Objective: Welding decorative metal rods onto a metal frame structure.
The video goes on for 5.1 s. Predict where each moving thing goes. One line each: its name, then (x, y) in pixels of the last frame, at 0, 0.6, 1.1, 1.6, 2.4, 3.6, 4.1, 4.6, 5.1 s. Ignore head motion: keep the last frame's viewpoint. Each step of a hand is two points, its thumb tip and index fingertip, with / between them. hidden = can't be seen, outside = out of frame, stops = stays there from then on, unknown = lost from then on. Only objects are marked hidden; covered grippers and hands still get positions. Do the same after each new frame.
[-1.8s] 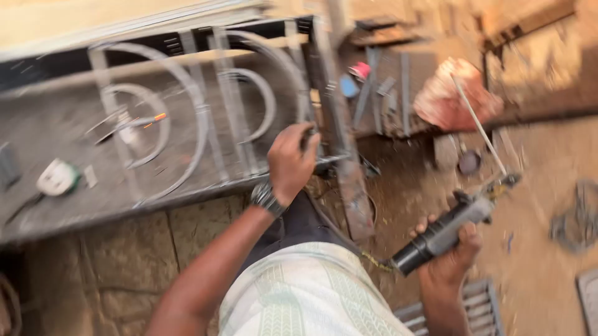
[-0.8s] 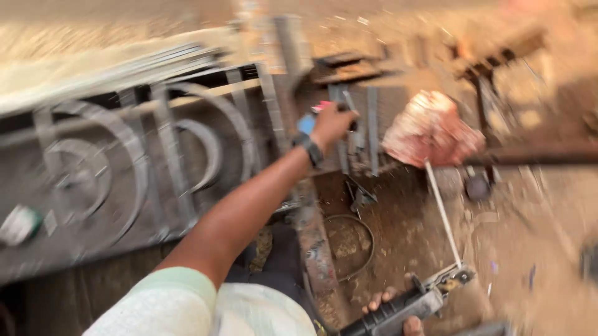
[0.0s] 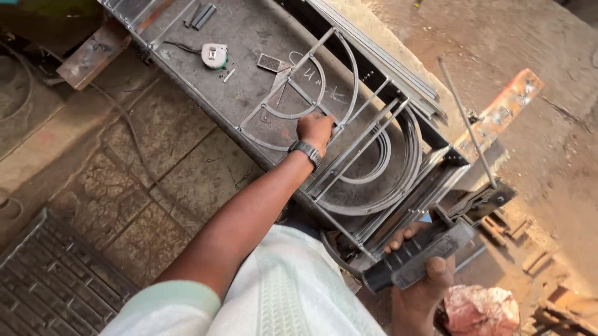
welding electrode holder: (430, 247) (419, 222) (404, 227) (371, 234) (363, 230) (402, 226) (414, 220) (428, 164) (408, 137)
short metal rod piece: (326, 115) (321, 122) (285, 128) (292, 121) (300, 115) (331, 82) (331, 84) (333, 82) (328, 84)
left hand: (332, 114)/(332, 121) (323, 124)/(324, 128) (285, 131)/(283, 134) (291, 123)/(290, 131) (301, 115)/(302, 118) (330, 82)/(329, 89) (340, 86)/(335, 90) stops
right hand: (436, 260)/(420, 228) (428, 226)/(413, 190) (406, 232)/(403, 196) (365, 237)/(379, 215) (359, 231)/(372, 209) (403, 223)/(399, 207) (411, 221)/(411, 202) (394, 188)/(414, 165) (385, 172)/(407, 144)

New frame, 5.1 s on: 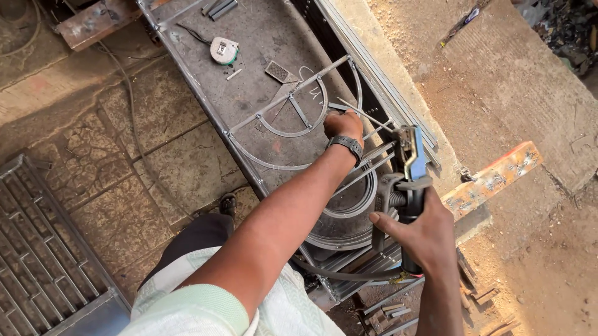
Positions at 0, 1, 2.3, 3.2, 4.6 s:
welding electrode holder: (407, 187) (394, 176) (404, 172) (415, 202) (402, 196)
short metal rod piece: (341, 107) (343, 108) (344, 109) (340, 106) (353, 103)
left hand: (349, 112)/(348, 117) (348, 114)/(350, 117) (350, 111)/(345, 116) (353, 111)/(348, 112) (262, 170)/(255, 149)
right hand: (376, 217)/(404, 193) (360, 207)/(392, 181) (369, 202)/(400, 179) (372, 227)/(409, 204) (358, 222)/(402, 205)

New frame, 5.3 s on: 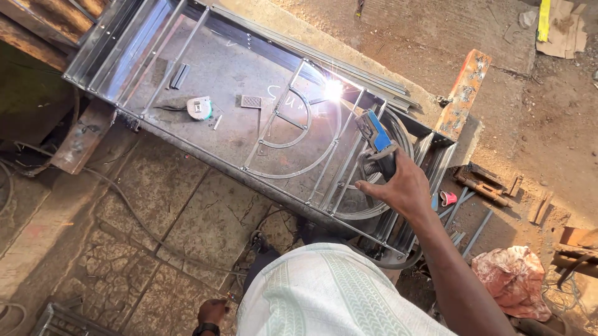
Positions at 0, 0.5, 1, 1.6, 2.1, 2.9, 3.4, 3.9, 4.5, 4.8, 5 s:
welding electrode holder: (378, 147) (376, 150) (374, 151) (379, 153) (362, 146) (358, 148) (360, 144) (356, 167) (346, 176) stops
left hand: (225, 300)/(226, 300) (223, 290)/(223, 294) (227, 293)/(226, 299) (226, 289)/(222, 291) (219, 289)/(218, 294) (223, 292)/(220, 296) stops
right hand: (358, 190)/(384, 160) (355, 194)/(385, 161) (354, 192)/(392, 153) (359, 189)/(381, 160) (342, 190)/(367, 155) (341, 193)/(364, 160) (344, 188)/(369, 155) (346, 213)/(365, 178) (342, 225)/(364, 177) (344, 222)/(366, 182) (344, 223)/(368, 181)

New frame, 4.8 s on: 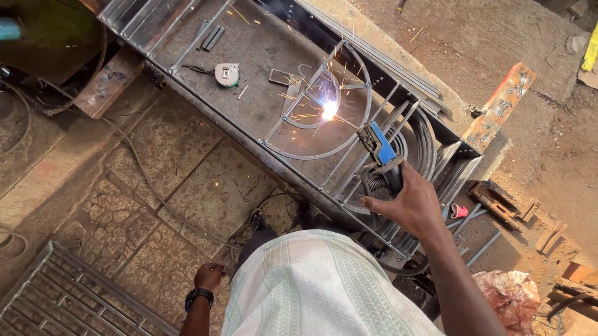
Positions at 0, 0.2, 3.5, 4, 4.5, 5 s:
welding electrode holder: (381, 156) (381, 156) (412, 321) stops
long straight metal rod: hidden hidden (490, 258) (332, 176) (237, 129) (261, 98)
right hand: (364, 207)/(391, 171) (363, 209)/(393, 172) (467, 275)/(473, 275) (355, 202)/(361, 190) (281, 148)/(285, 138) (288, 120)/(306, 114)

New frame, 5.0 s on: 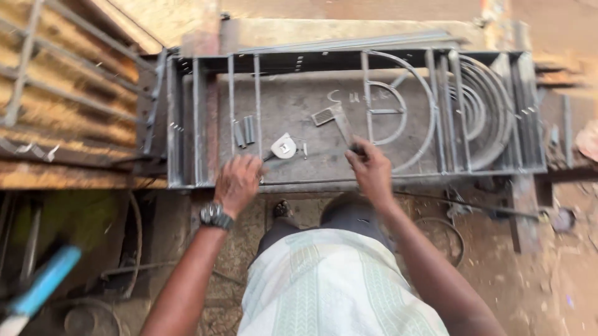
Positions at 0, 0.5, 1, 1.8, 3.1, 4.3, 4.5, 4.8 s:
welding electrode holder: (542, 219) (535, 234) (530, 244) (536, 234) (428, 218) (400, 204) (399, 201) (395, 199)
long straight metal rod: (308, 157) (306, 125) (302, 129) (298, 130) (302, 119) stops
left hand: (264, 168)/(259, 166) (282, 128)/(276, 125) (273, 132)/(268, 127) (269, 133)/(265, 129) (274, 123)/(271, 119) stops
right hand: (347, 156)/(355, 140) (531, 214)/(555, 218) (534, 222)/(528, 233) (547, 239)/(542, 241) (414, 237)/(424, 219) (367, 216)/(398, 206) (366, 213)/(397, 203) (363, 213)/(393, 202)

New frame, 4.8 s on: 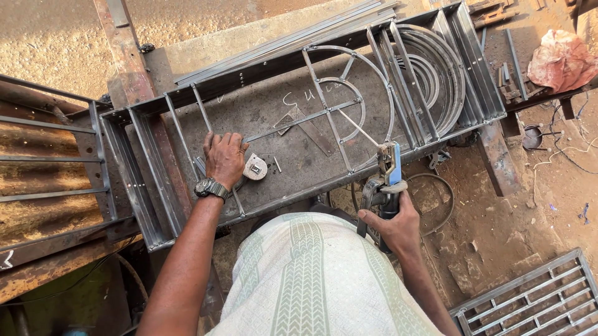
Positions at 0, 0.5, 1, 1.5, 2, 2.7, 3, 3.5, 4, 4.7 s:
welding electrode holder: (387, 189) (387, 187) (377, 180) (367, 172) (365, 173) (377, 172) (375, 175) (371, 174) (341, 158) (289, 163)
long straight metal rod: (272, 132) (272, 131) (273, 131) (273, 131) (273, 132) (269, 131) (269, 129) (280, 125) (281, 123) (284, 116)
left hand: (247, 145)/(241, 141) (246, 144)/(242, 141) (247, 144)/(242, 141) (247, 144)/(243, 142) (248, 145)/(243, 141) (247, 142)/(240, 140) (245, 142)/(238, 140) (259, 142)/(255, 137) (288, 133)/(273, 118) (286, 127)/(270, 111)
right hand: (361, 213)/(385, 190) (362, 211)/(386, 190) (354, 209)/(381, 183) (342, 209)/(376, 170) (344, 209)/(374, 167) (348, 203)/(373, 179) (346, 205)/(374, 176) (346, 205)/(365, 177) (337, 198)/(345, 164) (302, 208)/(296, 164)

